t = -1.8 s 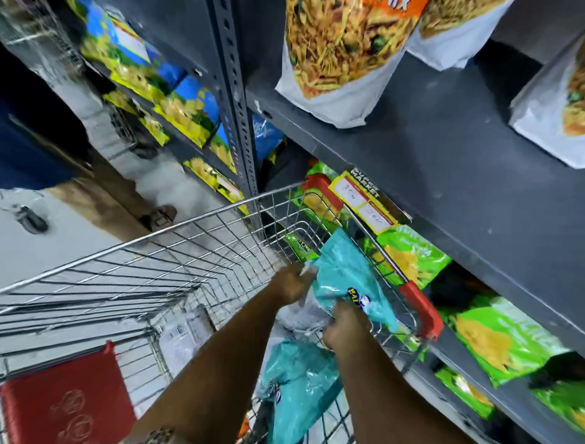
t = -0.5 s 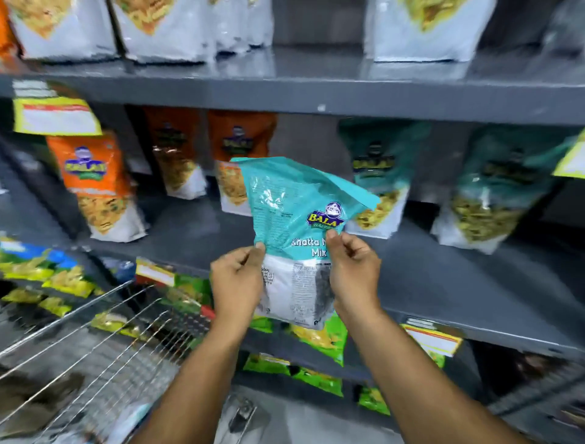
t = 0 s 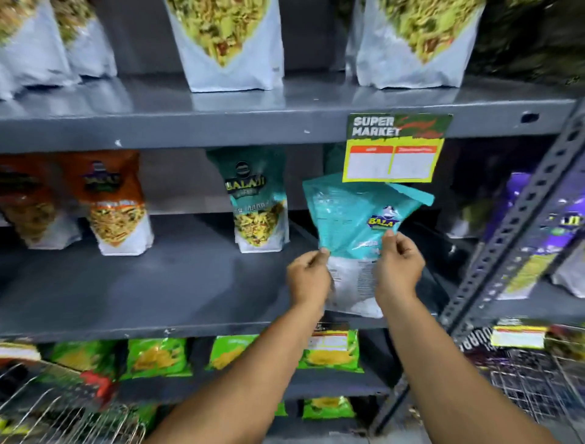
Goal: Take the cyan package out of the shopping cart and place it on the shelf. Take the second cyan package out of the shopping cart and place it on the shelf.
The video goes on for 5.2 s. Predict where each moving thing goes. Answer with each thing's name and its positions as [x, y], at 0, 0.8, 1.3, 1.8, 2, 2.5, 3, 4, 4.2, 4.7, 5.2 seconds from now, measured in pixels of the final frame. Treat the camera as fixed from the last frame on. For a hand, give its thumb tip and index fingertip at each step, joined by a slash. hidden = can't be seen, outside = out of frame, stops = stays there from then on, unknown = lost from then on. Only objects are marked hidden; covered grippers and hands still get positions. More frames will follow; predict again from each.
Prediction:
cyan Balaji snack package: [358, 244] [389, 237] [381, 254] [380, 235] [379, 237] [391, 235] hidden hidden hidden hidden hidden
left hand: [324, 248]/[331, 256] [352, 245]/[358, 249] [337, 244]/[332, 246] [345, 241]/[354, 252] [380, 298]/[348, 258] [365, 297]/[344, 266] [21, 404]/[4, 395] outside outside outside outside
right hand: [390, 231]/[383, 238] [416, 228]/[406, 233] [428, 259]/[426, 251] [395, 275]/[402, 263] [434, 224]/[441, 216] [452, 193]/[449, 191] [209, 332]/[219, 319] outside outside outside [42, 331]/[38, 330]

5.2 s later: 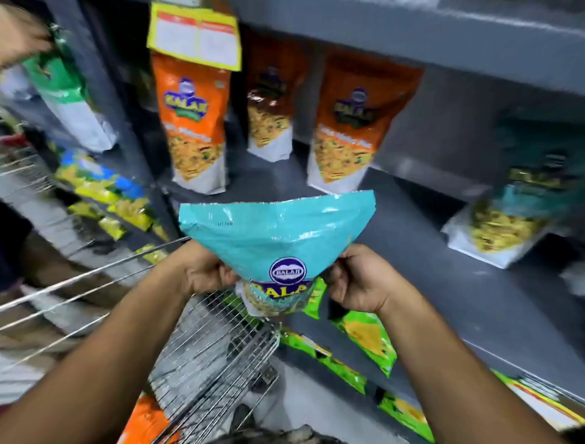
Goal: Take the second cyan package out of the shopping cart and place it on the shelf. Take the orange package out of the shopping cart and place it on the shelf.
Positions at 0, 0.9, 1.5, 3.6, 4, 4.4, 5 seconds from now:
cyan Balaji snack package: [278, 258] outside outside hidden hidden hidden hidden
orange Balaji snack package: [144, 421] hidden hidden hidden [142, 417] [91, 382] [185, 199]
left hand: [259, 230]/[256, 244] [506, 230]/[518, 238] [500, 328]/[503, 271] unknown
right hand: [317, 257]/[324, 259] outside outside unknown

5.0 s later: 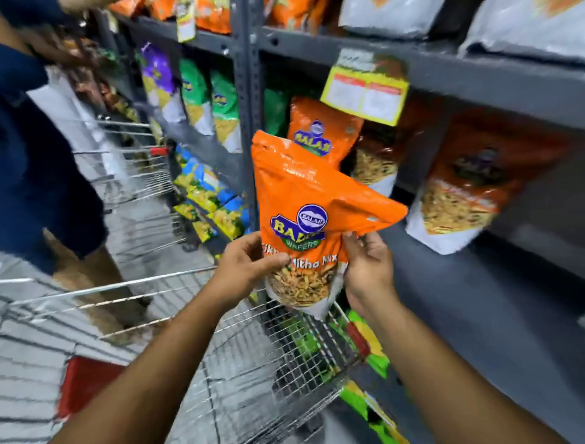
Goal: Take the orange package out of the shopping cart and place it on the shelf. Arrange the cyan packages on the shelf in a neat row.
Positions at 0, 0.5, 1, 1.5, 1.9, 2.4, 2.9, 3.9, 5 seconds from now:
orange Balaji snack package: [311, 229] [403, 207] [405, 206] [418, 210] [416, 214] [403, 213] stops
left hand: [292, 262]/[290, 244] [383, 222]/[387, 210] [381, 268]/[376, 229] [384, 269]/[382, 238] [380, 273]/[382, 241] outside/[565, 361] outside outside outside
right hand: [341, 230]/[336, 222] [436, 204]/[436, 197] [466, 173]/[467, 173] [407, 253]/[430, 239] [392, 272]/[421, 252] outside outside outside unknown

